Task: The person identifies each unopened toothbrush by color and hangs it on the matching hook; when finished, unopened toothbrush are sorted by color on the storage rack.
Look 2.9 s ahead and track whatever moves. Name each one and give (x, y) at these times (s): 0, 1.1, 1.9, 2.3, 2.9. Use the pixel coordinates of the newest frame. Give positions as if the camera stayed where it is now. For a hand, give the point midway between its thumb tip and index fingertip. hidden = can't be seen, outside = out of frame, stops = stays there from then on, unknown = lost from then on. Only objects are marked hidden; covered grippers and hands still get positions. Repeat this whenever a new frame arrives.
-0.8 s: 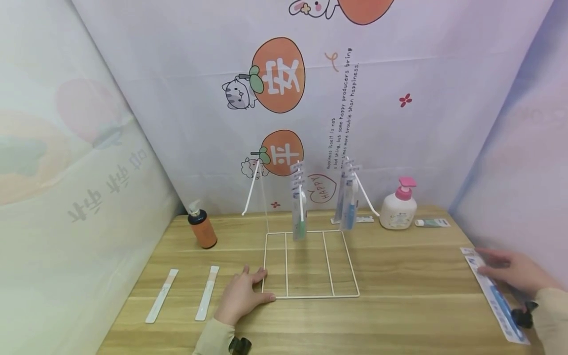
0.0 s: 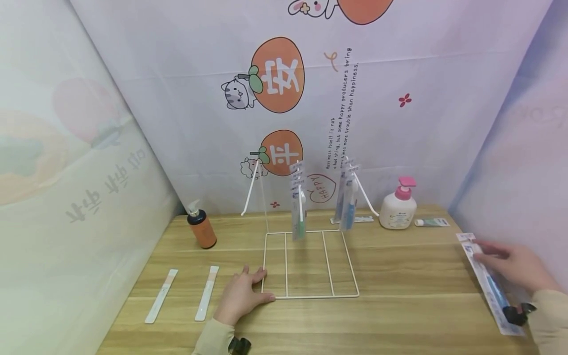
packaged blue toothbrush: (491, 285) (410, 256) (373, 241) (358, 222) (352, 209)
right hand: (482, 248) (418, 232) (379, 224) (368, 208) (363, 195)

